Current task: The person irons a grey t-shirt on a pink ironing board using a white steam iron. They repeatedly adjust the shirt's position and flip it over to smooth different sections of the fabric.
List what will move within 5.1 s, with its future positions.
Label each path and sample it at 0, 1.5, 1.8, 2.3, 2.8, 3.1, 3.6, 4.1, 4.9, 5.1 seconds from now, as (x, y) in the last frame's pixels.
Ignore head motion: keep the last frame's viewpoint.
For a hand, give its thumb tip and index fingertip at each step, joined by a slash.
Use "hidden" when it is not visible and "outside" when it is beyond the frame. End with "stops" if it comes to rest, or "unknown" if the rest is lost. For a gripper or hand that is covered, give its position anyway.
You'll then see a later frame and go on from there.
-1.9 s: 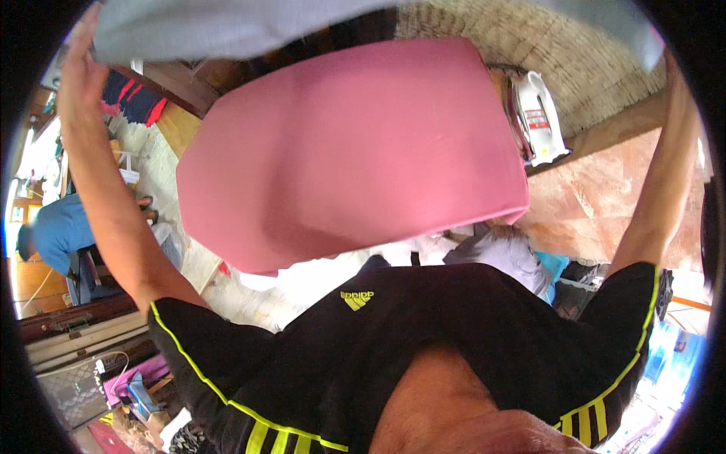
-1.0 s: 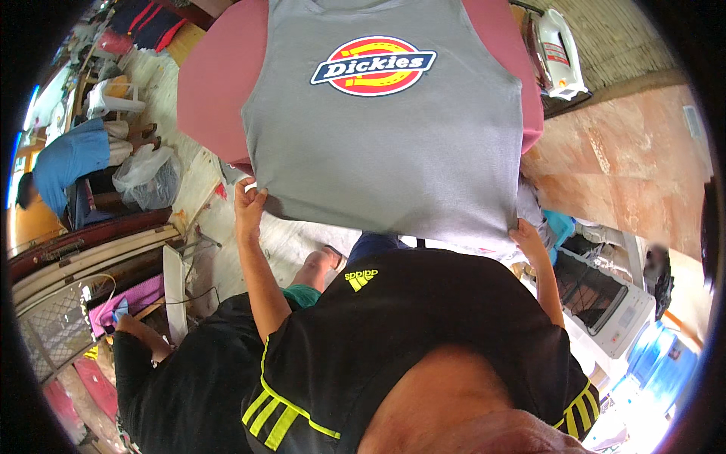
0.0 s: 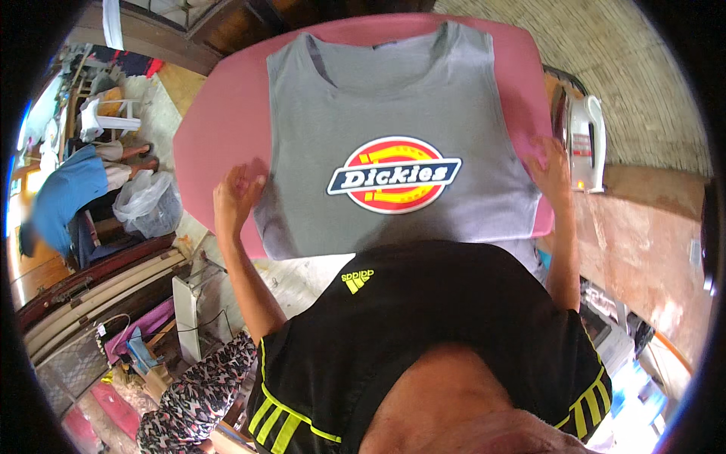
white steam iron: (581, 142) (581, 142) (581, 142) (581, 142) (581, 142) (581, 142) (575, 168) (527, 204) (506, 201) (527, 219)
left hand: (260, 172)/(250, 169) (318, 76)/(305, 59) (284, 187)/(266, 172) (282, 190)/(274, 174) (421, 188)/(421, 143) (497, 221)/(514, 193) (480, 157)/(482, 123) (466, 113)/(479, 91) (464, 95)/(472, 68) (461, 92)/(474, 71)
right hand: (530, 154)/(536, 138) (379, 55)/(374, 32) (300, 83)/(296, 58) (290, 94)/(286, 66) (498, 173)/(509, 147) (550, 158)/(562, 135) (587, 124)/(585, 132) (539, 215)/(552, 198) (514, 213)/(527, 204) (540, 237)/(548, 228)

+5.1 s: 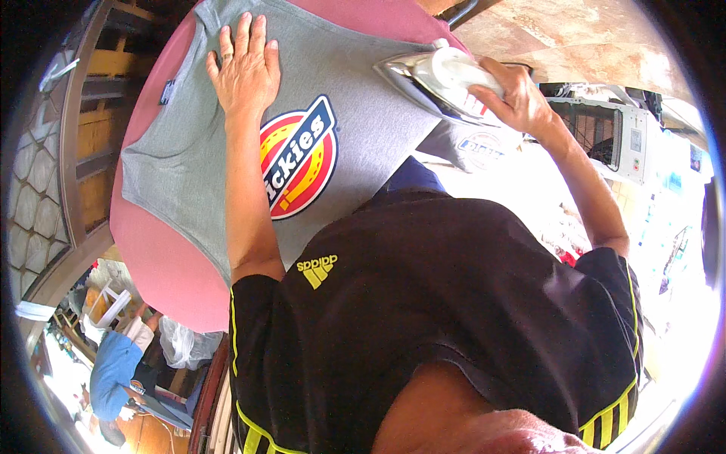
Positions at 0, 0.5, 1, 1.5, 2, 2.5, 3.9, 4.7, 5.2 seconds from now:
white steam iron: (442, 83) (457, 80) (443, 71) outside outside hidden hidden hidden hidden
left hand: (272, 43)/(263, 16) (274, 47)/(262, 20) (274, 44)/(259, 18) (303, 98)/(275, 76) (347, 237)/(318, 246) (366, 313)/(351, 329) (460, 271)/(457, 269) (443, 285)/(439, 282) (486, 404)/(482, 408)
right hand: (471, 89)/(473, 72) (483, 94)/(485, 69) (473, 74)/(476, 58) outside outside (234, 182)/(205, 180) (371, 291)/(354, 310) (393, 293)/(371, 306) (382, 285)/(362, 293)

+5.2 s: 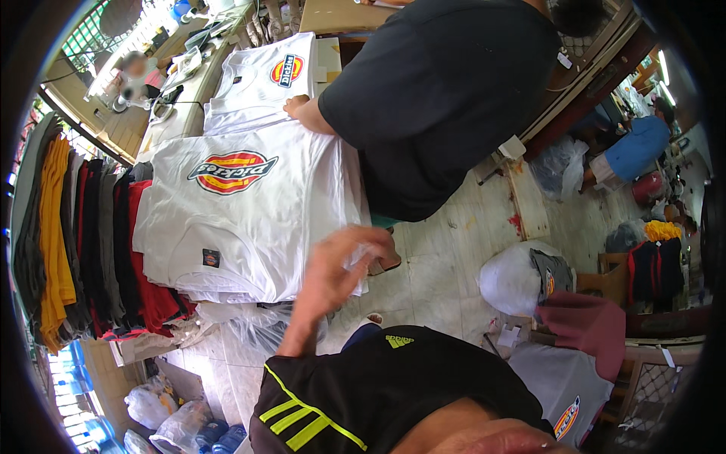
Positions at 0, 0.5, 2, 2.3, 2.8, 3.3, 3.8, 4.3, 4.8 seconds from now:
left hand: (370, 251)/(376, 239) (333, 236)/(302, 206) (440, 309)/(442, 288) (533, 284)/(541, 270) (583, 357)/(582, 356) (573, 350)/(573, 342) (566, 350)/(563, 347) (575, 362)/(583, 355) (568, 366)/(584, 353)
right hand: (484, 341)/(498, 328) (479, 339)/(490, 328) (466, 362)/(468, 359) (466, 375)/(470, 370) (548, 423)/(550, 421) (589, 352)/(590, 346) (586, 350)/(585, 352) (583, 347)/(583, 349) (541, 446)/(548, 452)

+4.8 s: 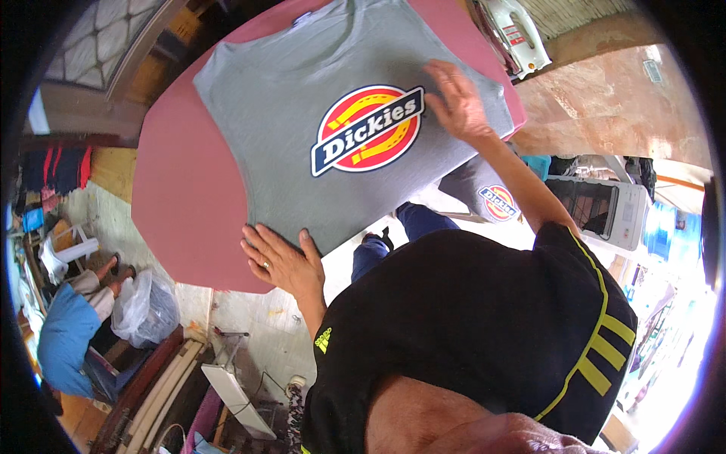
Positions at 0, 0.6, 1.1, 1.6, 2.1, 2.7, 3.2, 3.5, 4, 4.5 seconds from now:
white steam iron: (513, 36) (513, 36) (513, 47) (498, 104) (473, 113) (426, 34) (414, 16) (411, 15) (410, 15) (426, 21)
left hand: (303, 231)/(257, 226) (454, 120)/(442, 83) (447, 75)/(443, 43) (408, 22)/outside (409, 19)/outside outside outside stops
right hand: (424, 101)/(425, 72) (515, 54)/(529, 33) (514, 23)/(517, 30) (511, 105)/(517, 93) (490, 113)/(492, 111) (429, 31)/(431, 14) outside outside outside outside

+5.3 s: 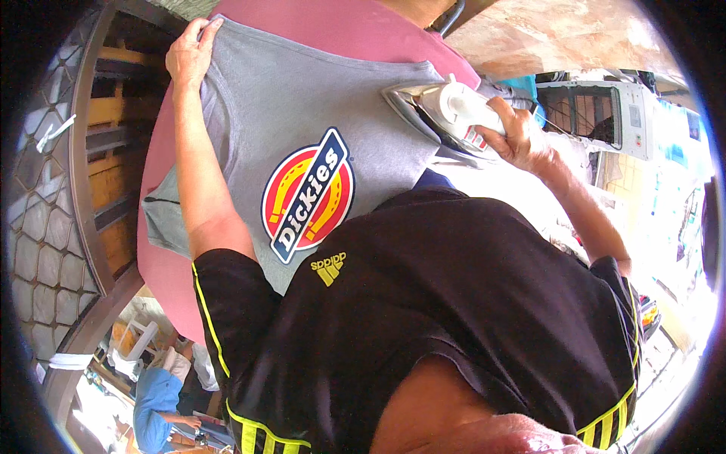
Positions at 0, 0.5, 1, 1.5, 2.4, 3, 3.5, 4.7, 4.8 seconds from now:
white steam iron: (447, 116) (450, 98) (293, 59) (257, 39) (307, 52) (302, 61) (235, 154) (181, 191) (172, 185)
left hand: (221, 21)/(208, 26) (219, 25)/(207, 28) (209, 33)/(203, 33) (192, 53)/(186, 53) (157, 208)/(144, 206) (153, 206)/(146, 208) (146, 201)/(151, 215) (153, 208)/(151, 203) (153, 207)/(149, 205)
right hand: (476, 129)/(481, 103) (483, 115)/(487, 90) (294, 50)/(294, 28) (225, 18)/(218, 4) (302, 35)/(285, 24) (295, 46)/(293, 28) (237, 141)/(226, 120) (140, 200)/(151, 167) (131, 195)/(143, 164)

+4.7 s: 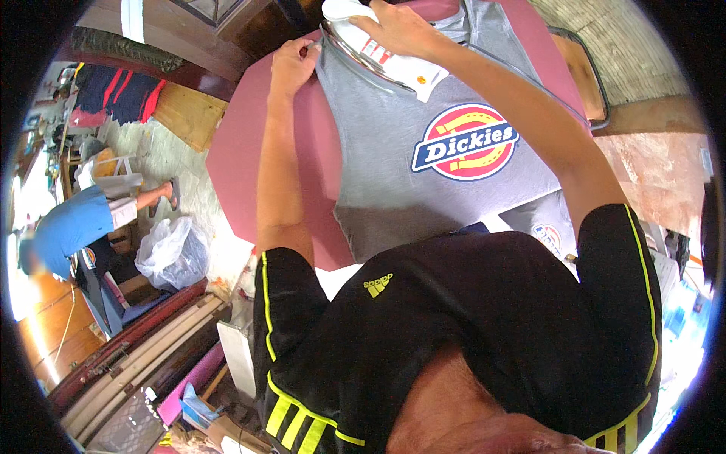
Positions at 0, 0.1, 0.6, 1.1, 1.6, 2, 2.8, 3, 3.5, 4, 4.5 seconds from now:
white steam iron: (378, 51) (367, 43) (359, 55) (362, 55) (366, 47) (396, 55) (370, 67) (361, 117) (343, 188) (339, 242) (332, 267)
left hand: (316, 45)/(312, 44) (315, 45)/(309, 43) (310, 51)/(307, 46) (306, 51)/(305, 48) (305, 52)/(304, 50) (304, 47)/(302, 48) (327, 205)/(323, 213) (324, 201)/(319, 202) (351, 245)/(325, 250) (335, 275)/(323, 290) (334, 178)/(311, 181)
right hand: (353, 17)/(374, 16) (341, 9)/(362, 10) (327, 19)/(346, 19) (328, 20)/(352, 22) (327, 13)/(349, 13) (383, 38)/(388, 31) (369, 54)/(362, 41) (363, 105)/(354, 89) (342, 177)/(330, 156) (331, 240)/(320, 217) (337, 254)/(317, 238)

